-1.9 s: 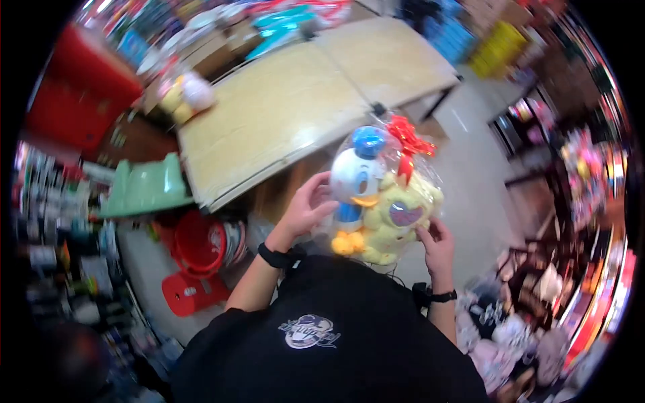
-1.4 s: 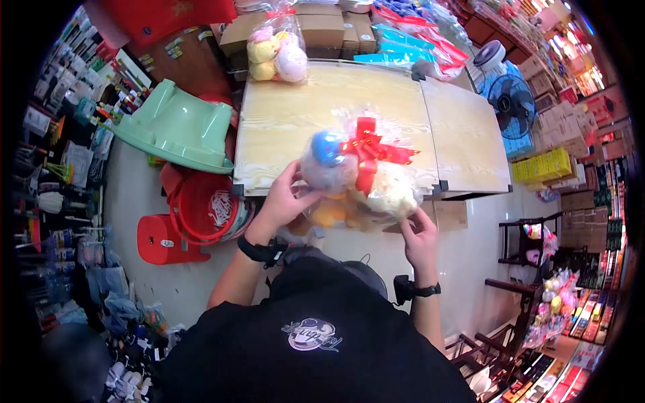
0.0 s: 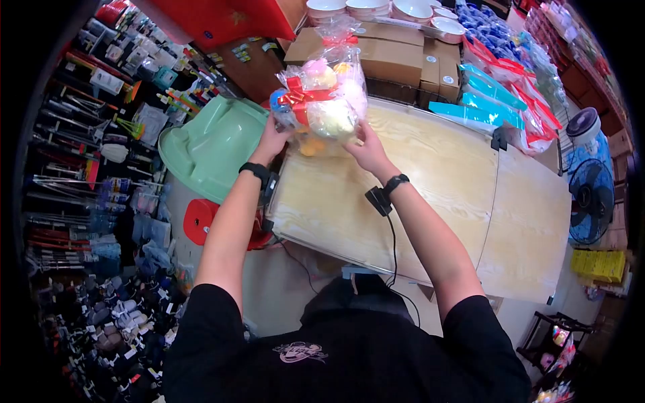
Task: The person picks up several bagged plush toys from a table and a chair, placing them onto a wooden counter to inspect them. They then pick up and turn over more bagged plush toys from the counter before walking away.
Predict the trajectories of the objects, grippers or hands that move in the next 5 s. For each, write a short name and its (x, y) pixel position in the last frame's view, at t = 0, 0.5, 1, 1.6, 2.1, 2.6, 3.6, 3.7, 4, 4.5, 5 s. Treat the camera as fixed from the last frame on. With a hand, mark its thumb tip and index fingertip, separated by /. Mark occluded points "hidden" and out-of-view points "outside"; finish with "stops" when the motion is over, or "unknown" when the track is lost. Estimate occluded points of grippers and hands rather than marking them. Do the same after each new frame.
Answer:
left hand: (295, 129)/(282, 107) (295, 121)/(276, 101) (304, 225)/(304, 221) (320, 249)/(313, 247) (324, 259)/(314, 255) (367, 328)/(371, 318) (441, 368)/(441, 363) (444, 368)/(443, 364) (454, 357)/(451, 354) (470, 367)/(466, 363) (493, 363)/(489, 362)
right hand: (342, 142)/(354, 120) (354, 141)/(364, 124) (413, 264)/(413, 266) (388, 317)/(403, 305) (381, 367)/(380, 366) (367, 395)/(369, 394) outside outside outside outside outside

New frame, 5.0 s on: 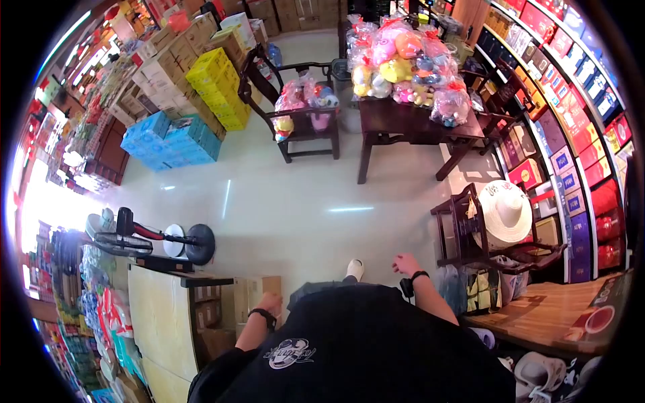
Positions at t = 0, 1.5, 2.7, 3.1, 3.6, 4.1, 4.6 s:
bagged brown kangaroo and shiba plush toys: (293, 93) (293, 93) (293, 93) (286, 92) (283, 66) (285, 57) (314, 80)
left hand: (281, 297)/(282, 301) (279, 159)/(281, 163) (290, 83)/(285, 78) (291, 84)/(289, 81) (274, 51)/(272, 53) (269, 29)/(272, 29) (286, 52)/(302, 55)
right hand: (394, 258)/(393, 262) (343, 165)/(345, 171) (349, 121)/(351, 127) (335, 100)/(335, 105) (303, 82)/(306, 80) (284, 50)/(288, 44) (320, 56)/(326, 58)

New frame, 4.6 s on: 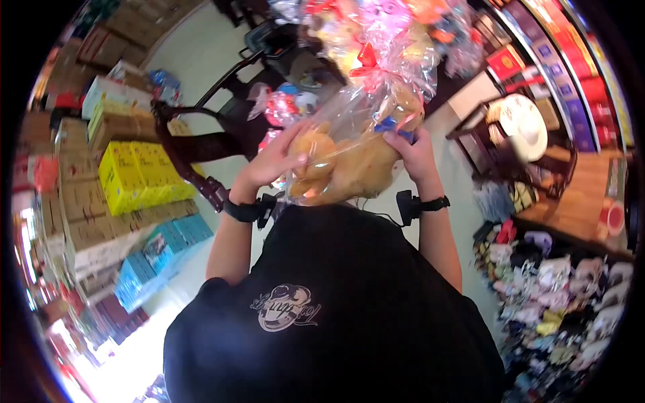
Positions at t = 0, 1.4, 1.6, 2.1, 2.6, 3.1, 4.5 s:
bagged brown kangaroo and shiba plush toys: (353, 146) (443, 148) (444, 152) (449, 182) (450, 238) (421, 327) (465, 350)
left hand: (307, 157)/(313, 121) (412, 139)/(434, 112) (414, 142)/(436, 117) (432, 147)/(450, 136) (469, 202)/(478, 202) (452, 320)/(464, 312) (494, 351)/(491, 349)
right hand: (388, 133)/(388, 120) (465, 197)/(477, 184) (464, 202)/(475, 190) (470, 230)/(484, 230) (463, 282)/(465, 261) unknown

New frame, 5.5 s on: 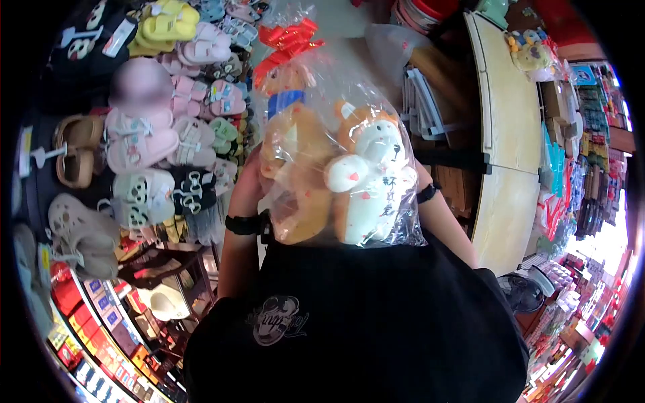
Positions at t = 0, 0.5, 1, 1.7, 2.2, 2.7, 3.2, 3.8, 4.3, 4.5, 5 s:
bagged brown kangaroo and shiba plush toys: (338, 156) (381, 68) (424, 24) outside outside outside (509, 17) (520, 38) (524, 43) (523, 46) (526, 50)
left hand: (262, 151)/(281, 135) (334, 43)/(338, 43) outside outside outside outside (496, 0)/outside (510, 22)/(518, 20) (514, 28)/(517, 25) (512, 29)/(515, 27) (514, 31)/(522, 30)

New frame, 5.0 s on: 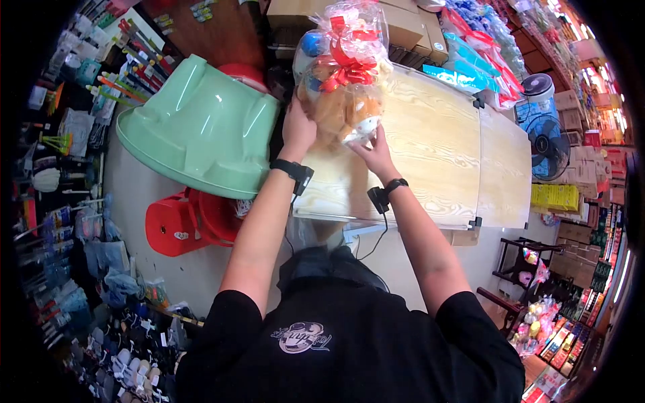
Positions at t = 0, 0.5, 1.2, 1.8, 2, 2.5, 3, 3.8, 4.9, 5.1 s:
bagged brown kangaroo and shiba plush toys: (345, 101) (353, 116) stops
left hand: (308, 117)/(296, 90) (325, 201)/(310, 173) (325, 236)/(321, 215) (333, 225)/(327, 209) (345, 228)/(340, 215) (409, 261)/(409, 257) (470, 268)/(467, 263) (491, 283)/(487, 279) (518, 276)/(514, 275) (514, 279)/(512, 280)
right hand: (350, 144)/(371, 117) (388, 216)/(394, 204) (402, 321)/(398, 321) (384, 341)/(378, 340) (378, 345)/(371, 345) (423, 330)/(419, 330) (449, 338)/(446, 336) (475, 337)/(472, 336) (511, 323)/(508, 323) (508, 325)/(505, 325)

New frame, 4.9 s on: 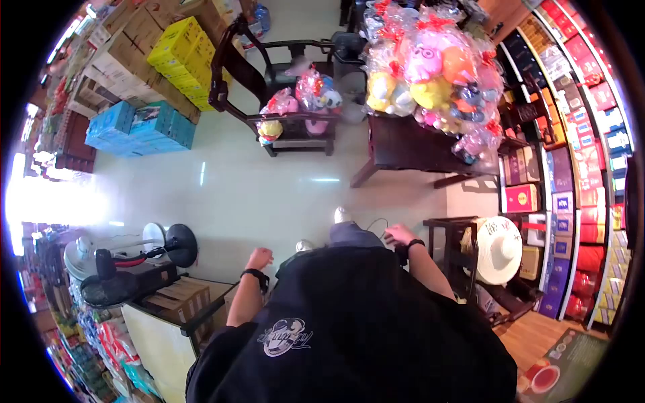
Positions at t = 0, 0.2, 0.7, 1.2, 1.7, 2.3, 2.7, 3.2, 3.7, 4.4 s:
bagged Pink Panther and yellow tiger plush toys: (275, 119) (275, 119) (275, 119) (275, 119) (281, 118) (275, 92) (252, 86) (188, 100) (230, 213) (268, 312)
left hand: (271, 251)/(272, 253) (276, 263)/(279, 268) (277, 245)/(276, 249) (230, 160)/(230, 162) (260, 103)/(259, 107) (260, 82)/(256, 81) (231, 53)/(233, 52) (180, 63)/(174, 60) (157, 197)/(149, 200) (293, 358)/(288, 362)
right hand: (385, 228)/(384, 231) (395, 212)/(395, 215) (349, 156)/(350, 160) (296, 114)/(305, 101) (284, 103)/(281, 98) (250, 51)/(251, 53) (264, 23)/(264, 25) (210, 61)/(196, 41) (205, 174)/(202, 186) (213, 330)/(219, 335)

